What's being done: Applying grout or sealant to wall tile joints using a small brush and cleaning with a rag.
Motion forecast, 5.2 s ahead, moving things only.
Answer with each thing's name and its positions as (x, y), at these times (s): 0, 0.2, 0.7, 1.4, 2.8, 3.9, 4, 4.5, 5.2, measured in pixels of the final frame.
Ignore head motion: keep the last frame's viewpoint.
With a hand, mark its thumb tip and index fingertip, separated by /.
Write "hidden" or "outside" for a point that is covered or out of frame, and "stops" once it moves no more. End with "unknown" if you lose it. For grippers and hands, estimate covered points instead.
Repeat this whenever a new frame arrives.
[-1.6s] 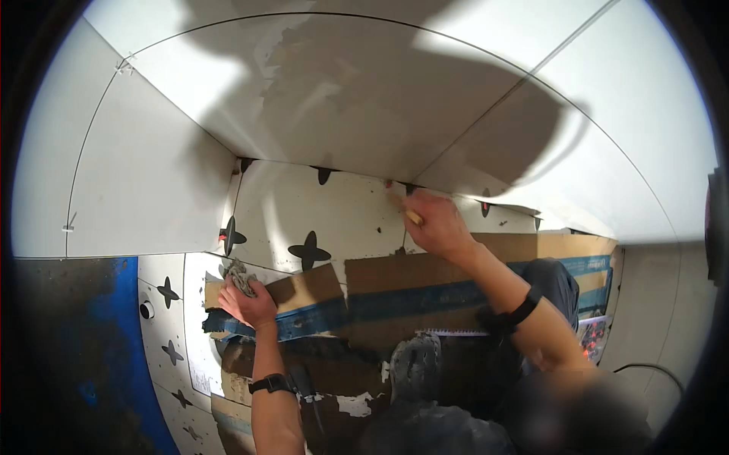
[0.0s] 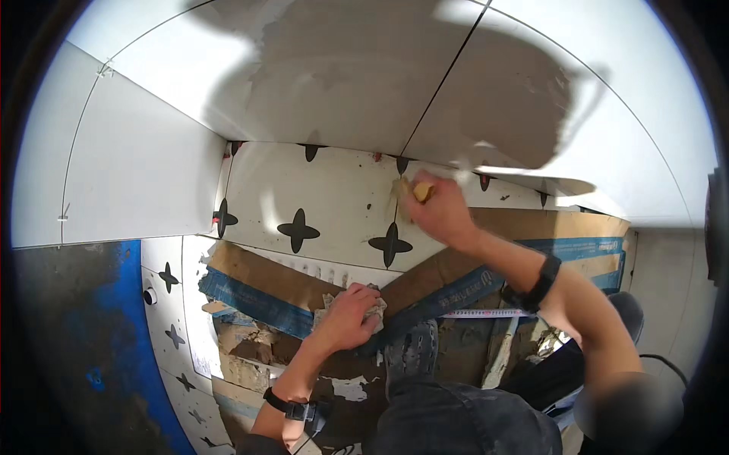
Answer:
wide paintbrush with yellow wooden handle: (412, 193) (395, 235) (367, 196) (377, 208) (619, 284) hidden hidden hidden hidden
crumpled gray-white rag: (367, 313) (364, 318) (362, 322) (340, 308) (520, 219) hidden hidden hidden hidden
flattened brown cardboard with blue stripes: (427, 290) (428, 295) (428, 288) (434, 275) hidden hidden hidden hidden hidden
left hand: (371, 317)/(376, 300) (371, 330)/(376, 314) (362, 323)/(367, 306) (340, 305)/(342, 291) (522, 222)/(526, 216) unknown
right hand: (399, 210)/(407, 210) (389, 233)/(396, 229) (378, 208)/(371, 200) (391, 210)/(386, 205) (630, 289)/(625, 284) unknown

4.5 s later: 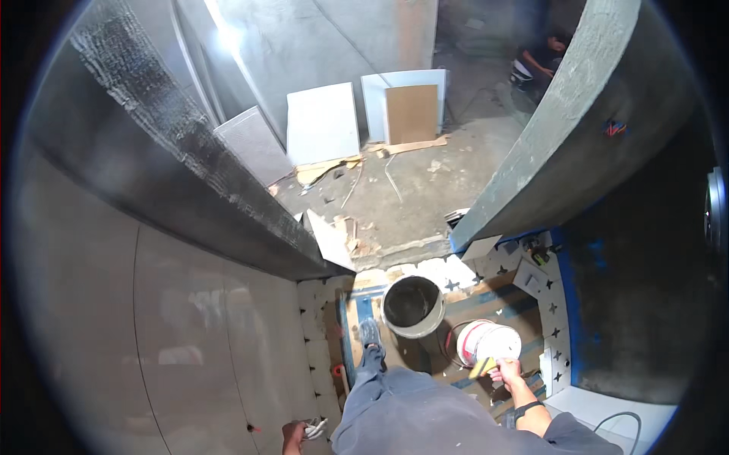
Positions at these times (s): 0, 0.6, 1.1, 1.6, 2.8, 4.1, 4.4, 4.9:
wide paintbrush with yellow wooden handle: (487, 365) (458, 227) (497, 74) hidden hidden (354, 1) (344, 17) hidden
crumpled gray-white rag: (313, 429) hidden hidden hidden (386, 20) outside (336, 9) hidden
left hand: (304, 421)/(303, 422) (305, 263)/(304, 266) (346, 146)/(342, 151) (403, 108)/(396, 114) (390, 20)/(387, 23) outside/(335, 1) (337, 8)/(337, 10) (345, 19)/(346, 21)
right hand: (497, 360)/(494, 361) (473, 227)/(468, 232) (494, 80)/(491, 81) (521, 148)/(519, 151) (407, 22)/(409, 23) (354, 2)/(353, 3) (348, 16)/(348, 17) (351, 22)/(351, 24)

